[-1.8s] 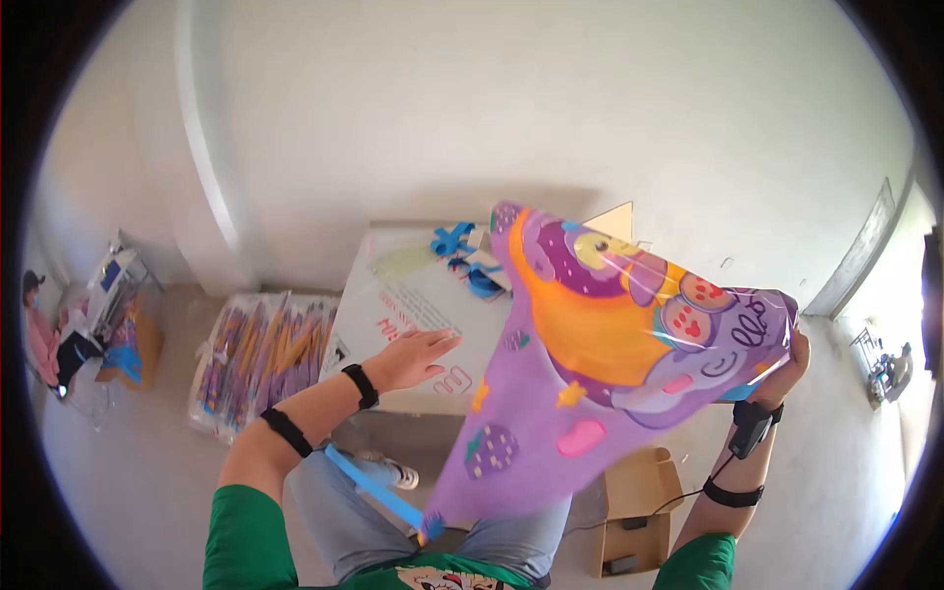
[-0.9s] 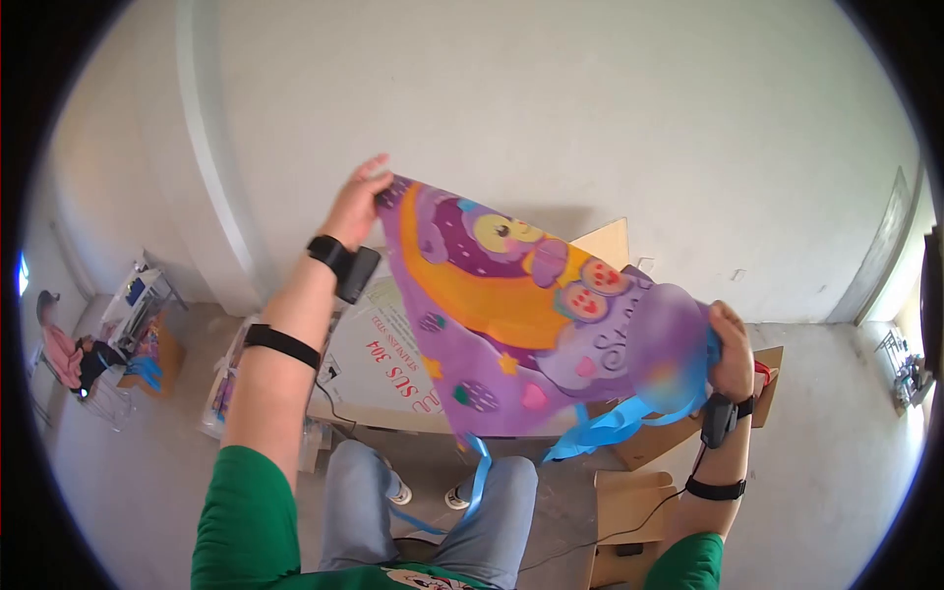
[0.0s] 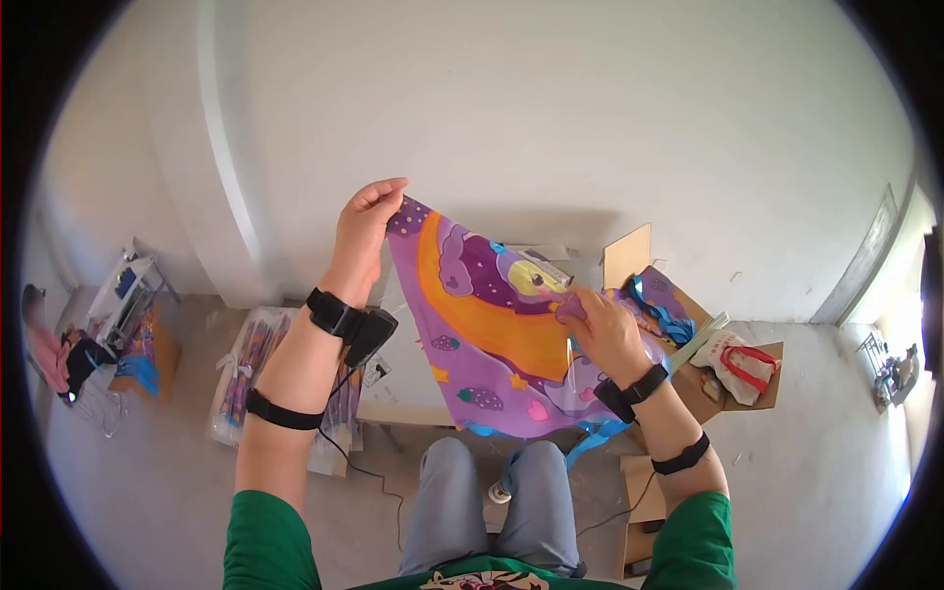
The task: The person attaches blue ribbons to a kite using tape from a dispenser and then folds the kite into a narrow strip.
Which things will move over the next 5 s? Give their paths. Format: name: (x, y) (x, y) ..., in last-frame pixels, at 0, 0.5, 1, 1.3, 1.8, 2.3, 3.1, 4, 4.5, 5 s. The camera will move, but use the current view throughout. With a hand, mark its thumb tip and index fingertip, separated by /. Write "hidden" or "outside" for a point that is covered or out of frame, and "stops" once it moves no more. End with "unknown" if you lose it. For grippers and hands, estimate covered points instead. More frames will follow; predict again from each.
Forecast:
purple cartoon kite with blue ribbon tails: (494, 317) (486, 347) (516, 368) (549, 386) (497, 346) (473, 254) (485, 306) (482, 362) stops
left hand: (400, 195)/(407, 185) (483, 293)/(492, 269) (502, 336)/(503, 324) (531, 349)/(523, 343) (433, 276)/(426, 271) (431, 170)/(419, 172) (449, 346)/(446, 346) (449, 407)/(447, 405) (490, 403)/(492, 385) (490, 405)/(491, 387)
right hand: (566, 320)/(575, 289) (556, 322)/(555, 318) (568, 342)/(576, 341) (602, 366)/(604, 359) (668, 392)/(668, 378) (704, 339)/(703, 327) (706, 391)/(711, 383) (574, 380)/(569, 379) (589, 391)/(588, 388) (585, 369)/(582, 368)

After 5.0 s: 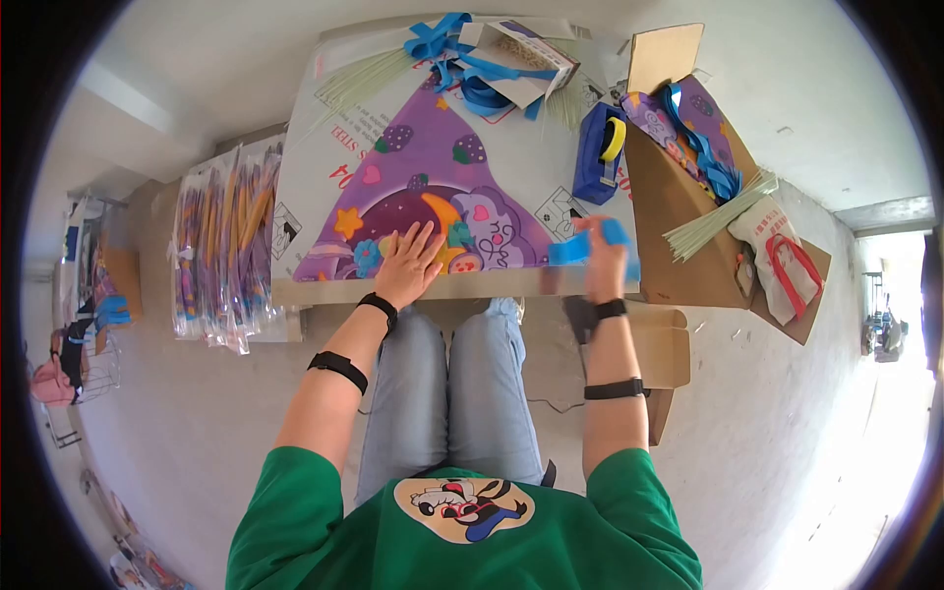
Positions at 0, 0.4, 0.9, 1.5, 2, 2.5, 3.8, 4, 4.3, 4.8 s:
left hand: (440, 265)/(441, 235) (448, 263)/(443, 228) (521, 245)/(528, 216) (460, 224)/(469, 202) (388, 248)/(394, 226) (393, 255)/(393, 238) (389, 263)/(388, 247) (389, 266)/(388, 246) stops
right hand: (592, 224)/(587, 219) (484, 253)/(487, 246) (480, 250)/(484, 239) (482, 254)/(489, 239) (479, 259)/(495, 214) (550, 223)/(556, 180) (669, 199)/(664, 191) (652, 213)/(642, 212) (581, 269)/(577, 272) (410, 273)/(402, 274)

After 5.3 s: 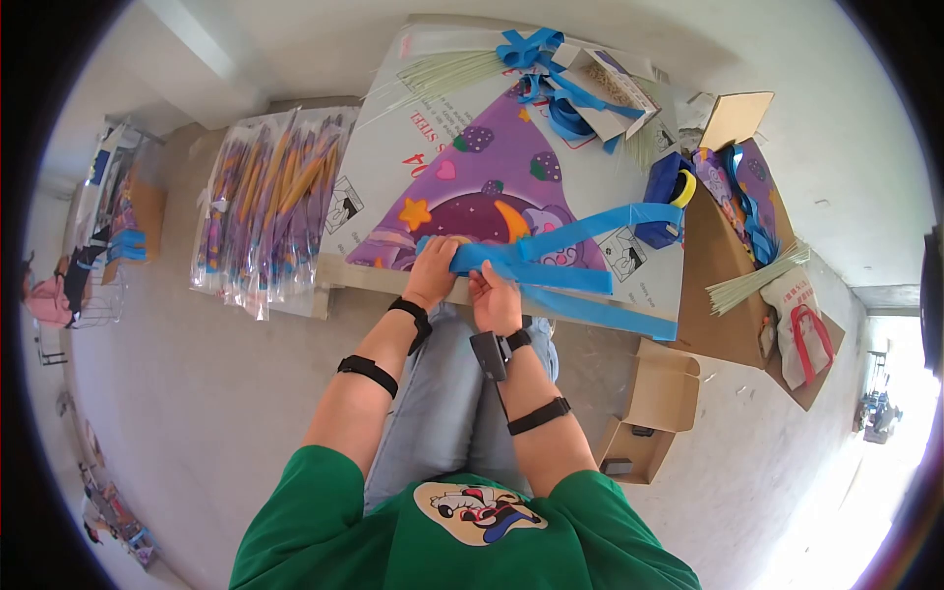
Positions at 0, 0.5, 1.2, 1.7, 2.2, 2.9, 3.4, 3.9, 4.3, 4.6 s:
left hand: (452, 263)/(458, 246) (454, 266)/(458, 245) (453, 268)/(458, 246) (453, 266)/(460, 246) (458, 267)/(466, 243) (544, 242)/(562, 234) (529, 271)/(548, 261) (554, 261)/(562, 238) (519, 249)/(521, 219) (497, 234)/(471, 190)
right hand: (485, 264)/(485, 266) (533, 230)/(531, 208) (644, 262)/(648, 233) (577, 252)/(570, 226) (563, 277)/(561, 271) (562, 276)/(562, 270) (554, 283)/(554, 276) (547, 279)/(548, 268) (552, 276)/(555, 254) (552, 279)/(555, 258)

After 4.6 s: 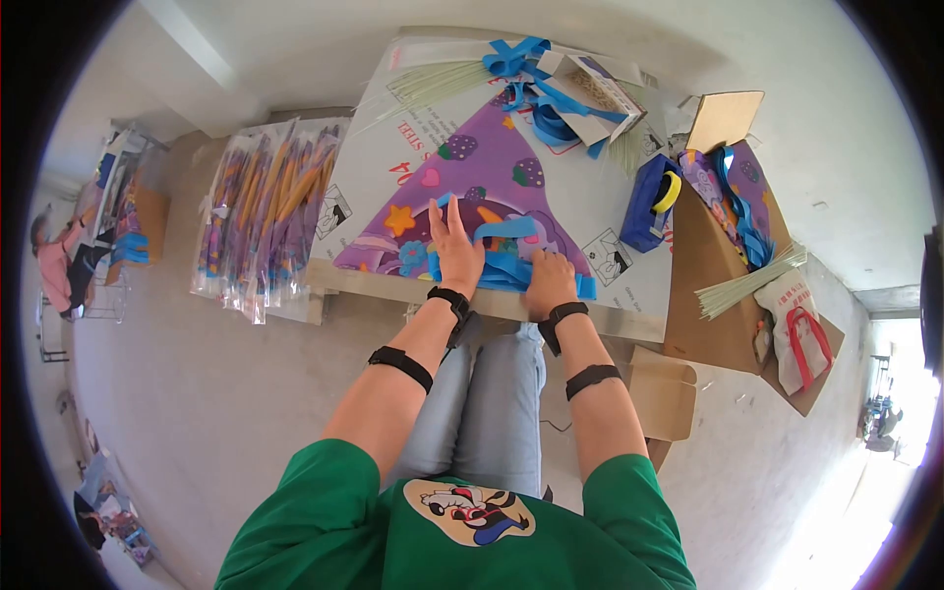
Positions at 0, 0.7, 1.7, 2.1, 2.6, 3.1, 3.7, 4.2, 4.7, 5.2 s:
left hand: (478, 238)/(450, 196) (458, 241)/(461, 226) (471, 267)/(482, 245) (470, 287)/(482, 257) (462, 271)/(473, 257) (468, 276)/(465, 264) (470, 260)/(463, 257) stops
right hand: (535, 283)/(537, 263) (537, 277)/(537, 263) (514, 295)/(502, 261) (508, 295)/(506, 260) (535, 293)/(530, 276) (534, 291)/(540, 276) (549, 281)/(558, 277) (554, 277)/(559, 272) (555, 278)/(559, 272) (527, 304)/(527, 269)

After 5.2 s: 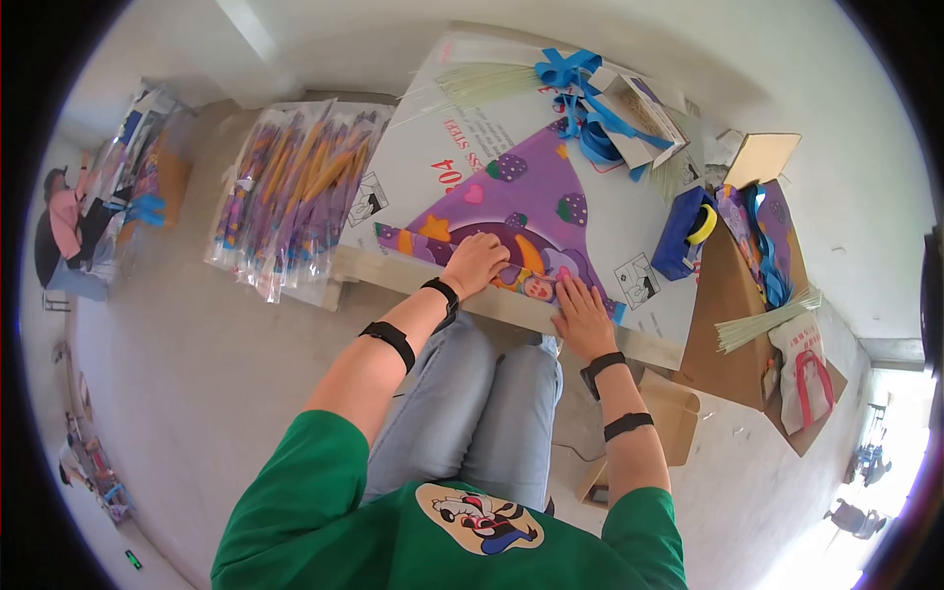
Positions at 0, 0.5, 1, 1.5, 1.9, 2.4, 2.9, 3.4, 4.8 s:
thin pale kite rod: hidden hidden hidden hidden (753, 345) (717, 396) (536, 246) (500, 271) (500, 273)
left hand: (505, 267)/(503, 260) (493, 285)/(504, 258) (490, 283)/(505, 259) (490, 284)/(504, 259) (491, 282)/(502, 258) (493, 283)/(505, 259) (492, 286)/(501, 260) (488, 293)/(494, 270) (488, 294)/(502, 271)
right hand: (557, 319)/(561, 284) (556, 318)/(561, 285) (697, 326)/(702, 320) (735, 340)/(723, 346) (736, 355)/(734, 363) (675, 421)/(678, 418) (625, 345)/(624, 338) (633, 323)/(628, 318) (640, 328)/(637, 320)

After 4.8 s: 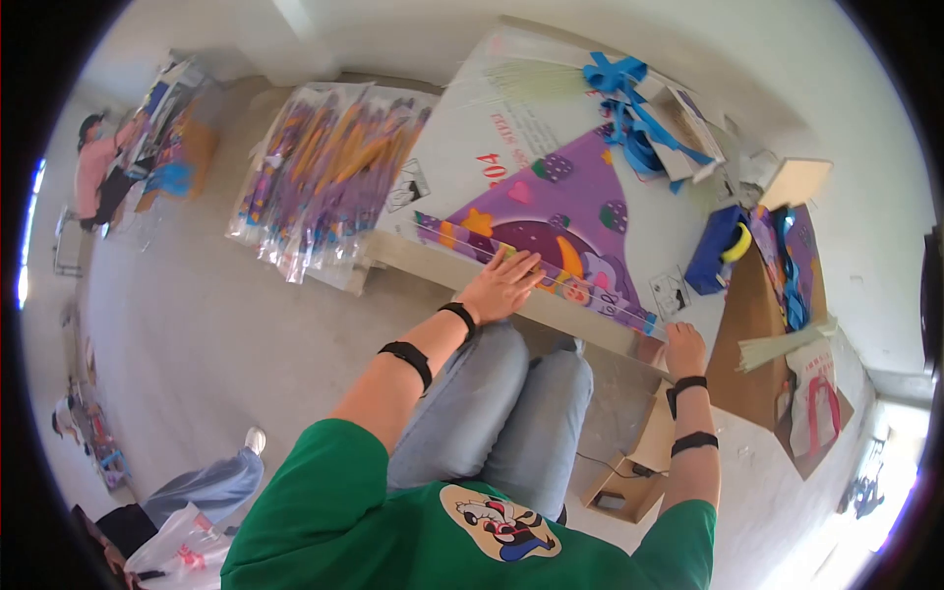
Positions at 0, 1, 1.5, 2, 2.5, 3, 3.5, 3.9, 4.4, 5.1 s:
thin pale kite rod: (540, 273) (558, 280) (556, 280) (555, 280) (540, 277) (548, 277) (544, 278) stops
piece of clear tape: hidden hidden (719, 281) (712, 284) (720, 281) (718, 283) (712, 306) (629, 285) (549, 283) (542, 284)
right hand: (670, 340)/(668, 331) (724, 290)/(727, 288) (726, 275)/(724, 278) (714, 283)/(711, 286) (718, 286)/(715, 287) (712, 285)/(710, 285) (708, 308)/(711, 307) (640, 277)/(639, 271) (558, 276)/(565, 277) (554, 277)/(562, 280)

